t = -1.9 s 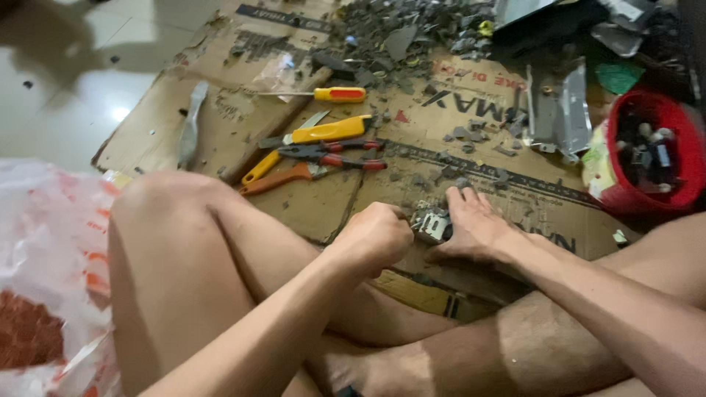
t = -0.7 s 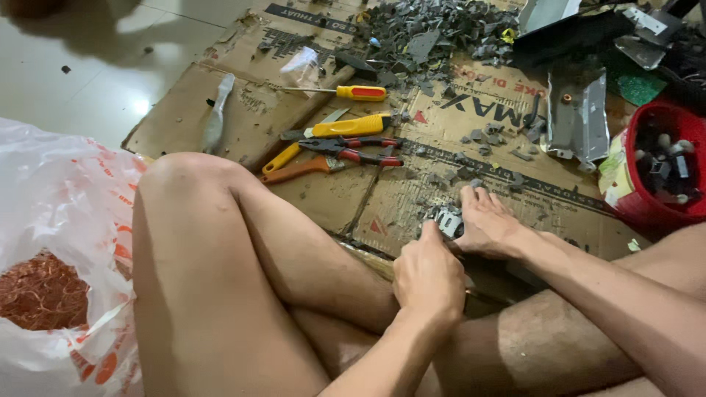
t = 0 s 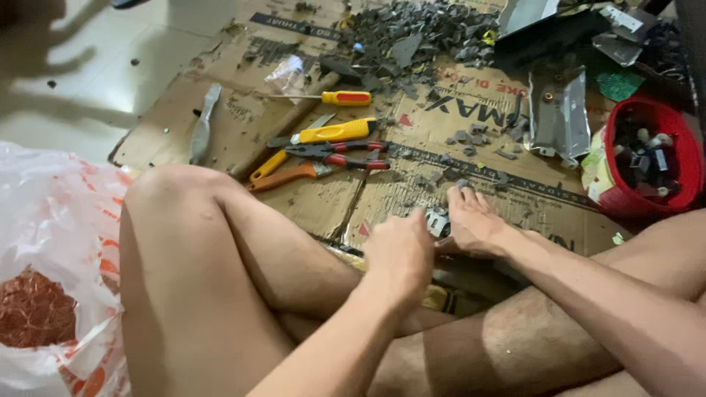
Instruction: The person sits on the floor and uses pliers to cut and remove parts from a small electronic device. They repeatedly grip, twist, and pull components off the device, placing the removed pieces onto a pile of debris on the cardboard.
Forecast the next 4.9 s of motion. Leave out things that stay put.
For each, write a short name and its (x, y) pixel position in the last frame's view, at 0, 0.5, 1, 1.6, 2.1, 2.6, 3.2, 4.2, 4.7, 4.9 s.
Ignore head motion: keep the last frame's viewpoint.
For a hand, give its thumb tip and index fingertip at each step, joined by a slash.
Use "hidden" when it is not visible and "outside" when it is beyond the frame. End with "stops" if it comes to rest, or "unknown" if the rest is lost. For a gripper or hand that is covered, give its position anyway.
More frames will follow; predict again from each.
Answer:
red and black pliers: (336, 153) (336, 153) (336, 153) (336, 153) (336, 153) (336, 153) (336, 153) (320, 165) (397, 184) (406, 190)
long dark gray electronic device: (441, 224) (445, 223) (475, 276) (440, 224) (471, 270) (481, 274) (440, 229) (448, 212) (467, 195) (469, 191)
wooden-handled flat screwdriver: hidden hidden hidden hidden hidden hidden (430, 236) (400, 241) stops
left hand: (418, 234)/(418, 218) (418, 217)/(401, 207) (432, 224)/(425, 235) (411, 217)/(408, 230) (459, 187)/(432, 208) (433, 238)/(433, 249) (415, 231)/(419, 232) (377, 175)/(336, 197) (389, 213)/(378, 206) (390, 219)/(380, 213)
right hand: (443, 238)/(453, 209) (422, 255)/(452, 207) (431, 241)/(449, 205) (417, 255)/(452, 205) (416, 262)/(440, 203) (427, 229)/(444, 209) (421, 251)/(447, 212) (433, 226)/(443, 184) (452, 214)/(481, 186) (455, 208)/(481, 180)

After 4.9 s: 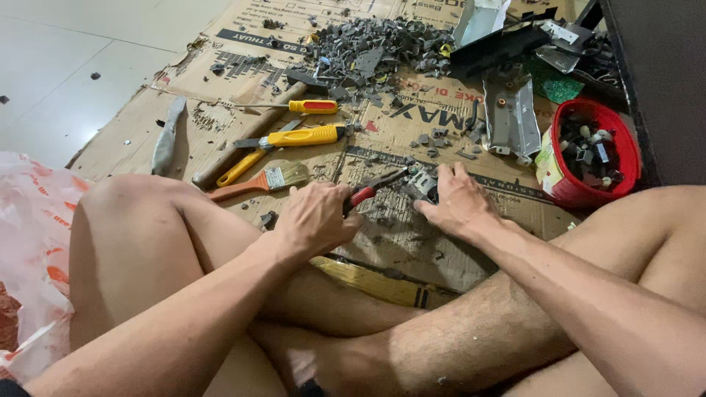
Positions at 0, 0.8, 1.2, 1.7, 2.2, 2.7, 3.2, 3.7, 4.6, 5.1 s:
red and black pliers: (367, 190) (364, 179) (367, 175) (357, 183) (351, 216) (376, 231) (378, 236) (377, 235) (319, 202) (319, 202)
long dark gray electronic device: (426, 186) (418, 182) (420, 176) (406, 173) (438, 224) (462, 230) (462, 230) (462, 230) (421, 223) (420, 228)
wooden-handled flat screwdriver: (340, 216) (340, 216) (340, 216) (340, 216) (340, 216) (340, 216) (340, 216) (340, 216) (343, 210) (400, 247)
left hand: (352, 217)/(343, 214) (326, 214)/(345, 194) (339, 216)/(345, 184) (365, 215)/(358, 232) (364, 235)/(370, 242) (384, 245)/(383, 253) (385, 235)/(381, 242) (385, 239)/(384, 243) (331, 232)/(320, 215) (380, 235)/(362, 240)
right hand: (416, 206)/(439, 177) (406, 201)/(431, 170) (412, 194)/(434, 163) (402, 196)/(418, 154) (402, 195)/(414, 161) (400, 188)/(402, 188) (449, 169)/(447, 178) (432, 157)/(446, 164) (416, 244)/(426, 204) (421, 247)/(428, 207)

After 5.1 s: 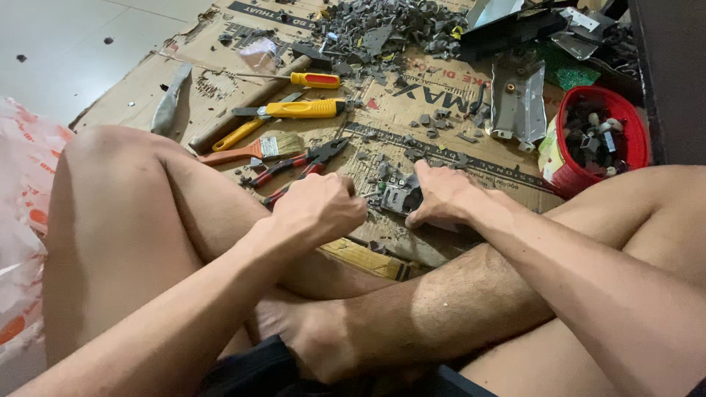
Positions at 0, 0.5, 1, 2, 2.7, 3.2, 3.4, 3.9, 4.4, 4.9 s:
red and black pliers: (301, 165) (301, 165) (301, 165) (301, 165) (301, 165) (325, 158) (319, 160) (321, 156) (323, 151) (331, 171)
long dark gray electronic device: (405, 198) (404, 200) (404, 200) (443, 219) (405, 199) (466, 202) (459, 200) (477, 197) (475, 200) (409, 173)
wooden-handled flat screwdriver: (366, 197) (373, 201) hidden hidden (359, 197) (326, 185) (326, 185) (326, 185) (326, 185) hidden
left hand: (363, 203)/(347, 210) (358, 205)/(353, 214) (356, 211)/(355, 216) (404, 210)/(400, 215) (344, 201)/(349, 206) (323, 186)/(310, 167) (314, 176)/(294, 162) (310, 182)/(298, 173) (310, 160)/(297, 152) (304, 176)/(314, 158)
right hand: (410, 226)/(422, 187) (410, 224)/(422, 184) (409, 221)/(420, 178) (411, 199)/(424, 188) (406, 222)/(421, 186) (382, 196)/(385, 179) (381, 200)/(385, 190) (378, 207)/(393, 177) (393, 209)/(403, 180) (393, 189)/(405, 167)

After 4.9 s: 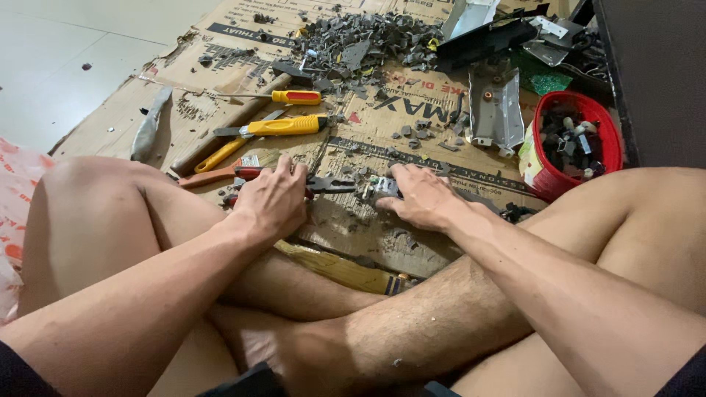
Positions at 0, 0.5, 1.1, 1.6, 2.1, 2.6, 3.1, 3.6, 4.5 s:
red and black pliers: (314, 187) (329, 193) (340, 198) (348, 191) (350, 200) (335, 184) (319, 196) (308, 180) (279, 145)
long dark gray electronic device: (388, 189) (386, 192) (390, 192) (394, 188) (394, 172) (417, 205) (417, 205) (391, 196) (383, 204)
left hand: (288, 193)/(298, 174) (302, 213)/(314, 180) (308, 194)/(304, 199) (337, 208)/(317, 219) (371, 196)/(361, 209) (332, 206)/(323, 208) (304, 212)/(300, 189) (298, 201)/(283, 182) (283, 191)/(286, 167)
right hand: (378, 202)/(389, 179) (374, 205)/(384, 178) (377, 197)/(387, 178) (400, 209)/(413, 186) (399, 194)/(414, 159) (391, 166)/(391, 164) (529, 114)/(517, 92) (390, 218)/(406, 184) (383, 232)/(397, 198)

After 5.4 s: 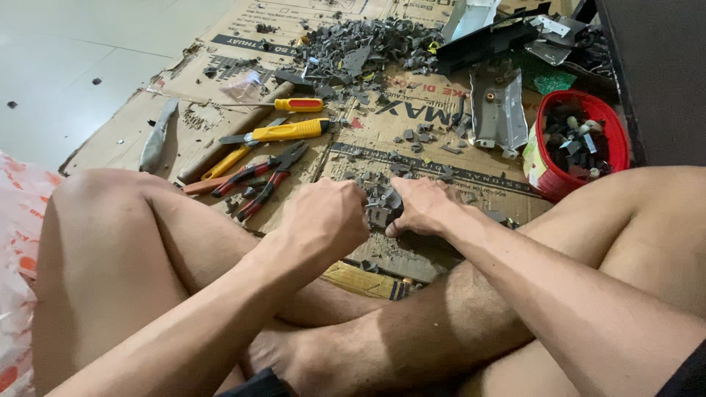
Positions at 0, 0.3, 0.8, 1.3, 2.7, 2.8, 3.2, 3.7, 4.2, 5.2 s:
long dark gray electronic device: (386, 206) (392, 205) (386, 202) (388, 200) (390, 199) (390, 197) (391, 213) (385, 213) (409, 233) (394, 211)
left hand: (356, 212)/(353, 222) (368, 203)/(362, 219) (359, 231)/(366, 226) (370, 230)/(376, 224) (378, 222)/(381, 215) (375, 219)/(380, 208) (365, 219)/(372, 207) (361, 219)/(364, 225) (382, 202)/(364, 211) (376, 194)/(359, 202)
right hand: (390, 238)/(399, 207) (389, 235)/(401, 206) (386, 234)/(398, 205) (385, 232)/(397, 204) (386, 227)/(401, 200) (389, 225)/(401, 199) (379, 198)/(383, 185) (375, 206)/(379, 196) (382, 219)/(390, 203) (376, 216)/(383, 200)

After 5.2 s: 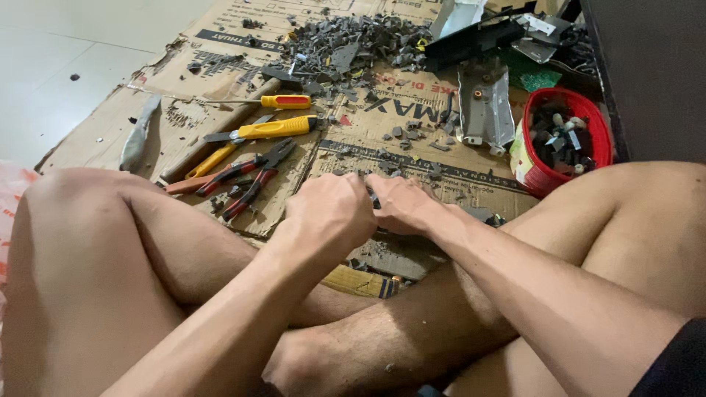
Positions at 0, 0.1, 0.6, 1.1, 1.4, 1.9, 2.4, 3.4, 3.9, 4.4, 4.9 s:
long dark gray electronic device: (381, 210) (379, 208) (475, 216) (373, 204) stops
wooden-handled flat screwdriver: hidden hidden hidden (363, 207) (360, 209) (361, 207) (359, 206) (359, 208) (345, 211) (335, 214) (353, 209)
left hand: (363, 192)/(346, 200) (365, 190)/(349, 206) (374, 210)/(367, 221) (356, 244)/(361, 216) (359, 230)/(363, 215) (347, 210)/(342, 221) (349, 208)/(341, 222) (350, 214)/(344, 225) (330, 217)/(345, 222) (327, 211)/(329, 214) (340, 215)/(352, 223)
right hand: (364, 215)/(371, 198) (361, 218)/(373, 198) (375, 200)/(371, 190) (366, 214)/(378, 198) (366, 213)/(376, 198) (359, 217)/(378, 202) (366, 217)/(380, 203) (360, 216)/(382, 203) (364, 217)/(379, 204) (360, 213)/(378, 202) (363, 218)/(384, 204)

